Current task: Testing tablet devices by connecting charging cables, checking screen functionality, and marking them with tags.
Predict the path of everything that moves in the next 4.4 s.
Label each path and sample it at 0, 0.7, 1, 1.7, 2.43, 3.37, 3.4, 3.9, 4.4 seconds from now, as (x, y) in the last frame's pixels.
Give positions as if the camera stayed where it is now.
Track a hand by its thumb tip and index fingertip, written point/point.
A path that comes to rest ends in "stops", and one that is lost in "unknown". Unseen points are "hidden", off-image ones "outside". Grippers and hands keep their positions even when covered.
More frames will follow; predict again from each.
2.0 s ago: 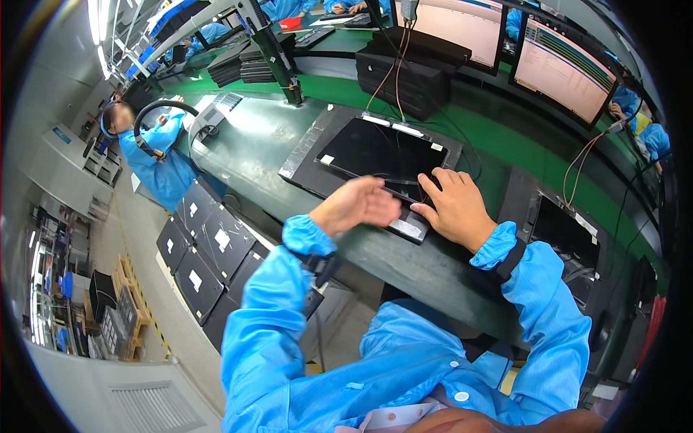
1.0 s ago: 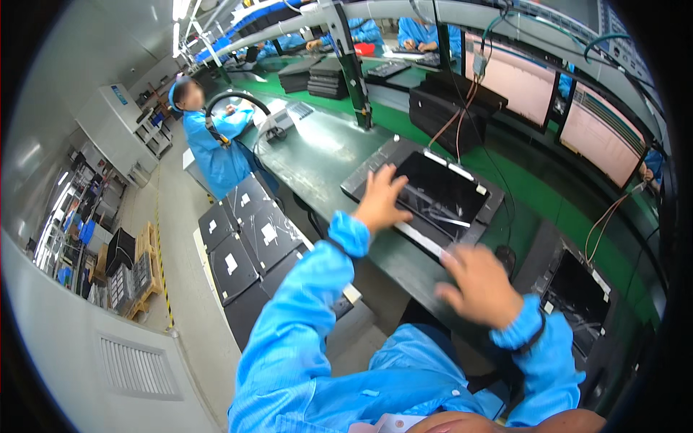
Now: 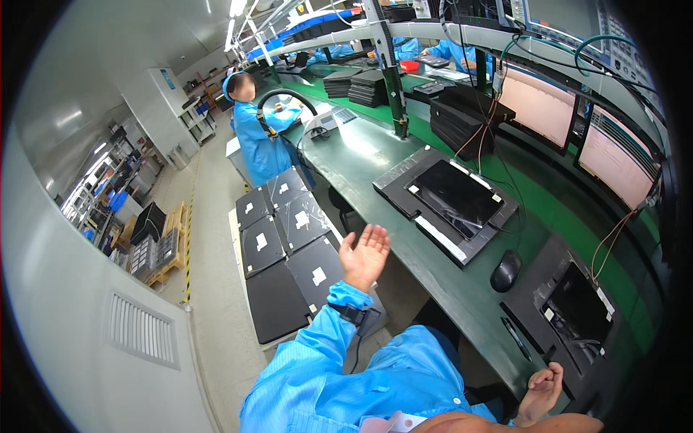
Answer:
tablet in protective film: (579, 314) (579, 314) (579, 314) (579, 314) (579, 314) (584, 318) (585, 318) (474, 283) (453, 316)
black charging cable with white plug: hidden hidden hidden (602, 351) (602, 351) (611, 354) (612, 356) (581, 360) (581, 360)
left hand: (354, 233)/(371, 227) (336, 232)/(353, 224) (354, 229)/(365, 220) (452, 259)/(447, 262) (518, 334)/(522, 332) (559, 328)/(589, 313) (560, 328)/(589, 313) (462, 298)/(468, 289) (439, 311)/(445, 306)
right hand: (560, 373)/(552, 362) (559, 374)/(556, 360) (557, 374)/(554, 362) (545, 375)/(540, 368) (617, 341)/(619, 338) (609, 359)/(613, 355) (609, 360)/(613, 354) (535, 355)/(546, 342) (519, 356)/(529, 345)

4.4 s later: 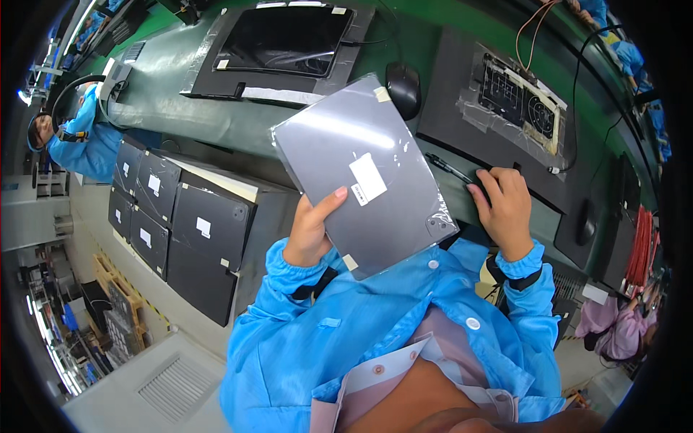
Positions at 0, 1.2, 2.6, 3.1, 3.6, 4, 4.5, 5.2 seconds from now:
tablet in protective film: (365, 176) (390, 185) (198, 280) (198, 280) (198, 280) (197, 278) (194, 279) (196, 292)
black pen: (453, 172) (466, 223) (468, 170) (459, 167) stops
black foam tray with a labeled tablet: (206, 254) (206, 254) (206, 254) (206, 254) (200, 268) (200, 262) (194, 259) (198, 270)
left hand: (341, 190)/(346, 173) (386, 205)/(392, 193) (189, 294)/(184, 299) (225, 275)/(243, 270) (210, 289)/(216, 280) (210, 294)/(218, 287) (208, 290)/(215, 281) (224, 299)/(218, 287)
right hand: (477, 188)/(484, 173) (433, 214)/(435, 198) (484, 182)/(491, 168) (481, 187)/(489, 177) (483, 189)/(487, 182) stops

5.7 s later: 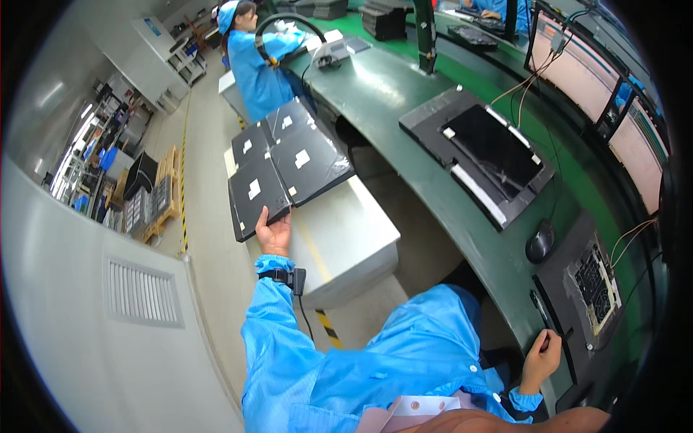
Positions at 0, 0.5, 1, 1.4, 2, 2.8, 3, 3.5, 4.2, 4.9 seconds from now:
tablet in protective film: (258, 192) (305, 211) stops
tablet in protective film: hidden hidden hidden hidden hidden (527, 286) (522, 271) (518, 263) (513, 260) (526, 270)
black foam tray with a labeled tablet: (281, 175) (485, 264) stops
left hand: (263, 210)/(267, 201) (261, 200)/(289, 206) (511, 295)/(519, 296) (524, 326)/(528, 328) (531, 324)/(534, 323) (495, 289)/(512, 278) (488, 273)/(512, 263) (489, 262)/(508, 253) (475, 273)/(496, 248) (490, 276)/(511, 255)
right hand: (546, 333)/(547, 333) (543, 333)/(545, 334) (542, 353)/(549, 352) unknown

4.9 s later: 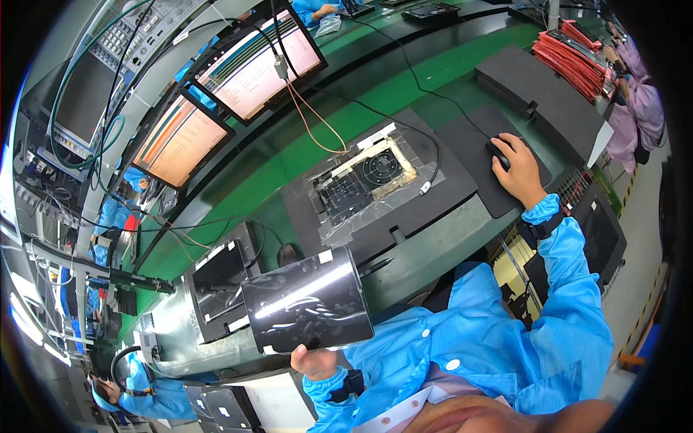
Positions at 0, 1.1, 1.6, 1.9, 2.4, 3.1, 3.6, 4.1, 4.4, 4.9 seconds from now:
tablet in protective film: (307, 302) (289, 311) (294, 310) (304, 308) (330, 241) (377, 180) stops
black charging cable with white plug: (426, 187) (396, 246) (350, 294) (362, 291) (406, 195) (432, 140) (431, 148) stops
black notched foam tray: (541, 97) (541, 97) (541, 97) (541, 97) (541, 97) (541, 97) (541, 97) (541, 97) (542, 91) (372, 181)
left hand: (300, 347)/(293, 313) (301, 346)/(290, 321) (303, 346)/(292, 321) (310, 343)/(301, 320) (349, 264)/(352, 244) (363, 240)/(325, 202) (361, 239)/(337, 205) (354, 240)/(333, 207) (354, 238)/(332, 204) (392, 361)/(368, 298)
right hand: (497, 160)/(496, 140) (404, 250)/(398, 240) (363, 296)/(355, 286) (373, 294)/(370, 286) (411, 229)/(396, 218) (436, 154)/(423, 156) (438, 193)/(430, 161) (491, 144)/(493, 119) (563, 141)/(571, 119) (527, 238)/(538, 233)

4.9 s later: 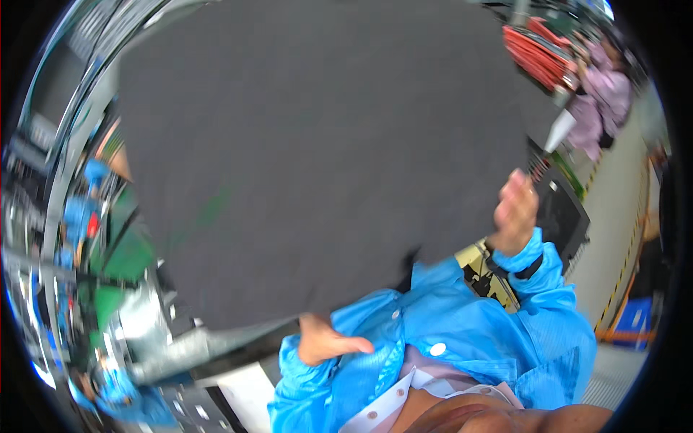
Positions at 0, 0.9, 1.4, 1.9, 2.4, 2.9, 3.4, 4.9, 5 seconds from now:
tablet in protective film: (179, 312) (179, 312) (177, 286) (170, 288) (240, 366) (266, 335) (258, 340) (225, 391) (225, 391)
black pen: (324, 254) (324, 254) (320, 256) (317, 258) (314, 260) (351, 309) (341, 319) (320, 253) (319, 253)
black charging cable with black plug: hidden hidden (219, 245) (191, 252) (212, 227) stops
black notched foam tray: (325, 157) (240, 418) stops
left hand: (358, 338)/(327, 276) (293, 403)/(305, 392) (223, 309)/(197, 296) (185, 294)/(170, 279) (237, 386)/(230, 373) (288, 337)/(280, 325) (293, 332)/(282, 320) (272, 310)/(261, 304) (278, 299)/(269, 291)
right hand: (484, 210)/(494, 202) (293, 379)/(275, 375) (222, 252)/(221, 245) (191, 266)/(192, 253) (330, 261)/(323, 250) (331, 325)/(321, 313) (320, 328)/(308, 322) (336, 253)/(330, 245) (336, 252)/(332, 244)

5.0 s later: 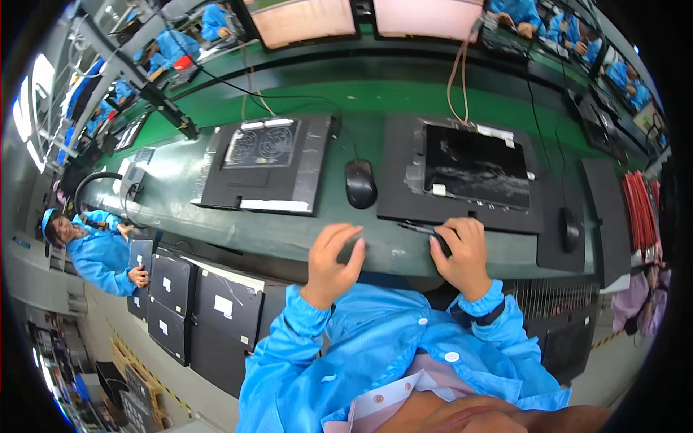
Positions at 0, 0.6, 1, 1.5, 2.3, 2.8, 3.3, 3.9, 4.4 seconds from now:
left hand: (358, 242)/(358, 229) (361, 218)/(362, 221) (368, 220)/(366, 217) (231, 431)/outside (239, 412)/(203, 418) (254, 422)/(223, 424) outside outside (329, 250)/(323, 225)
right hand: (437, 240)/(441, 230) (439, 241)/(444, 233) (549, 293)/(587, 261) unknown

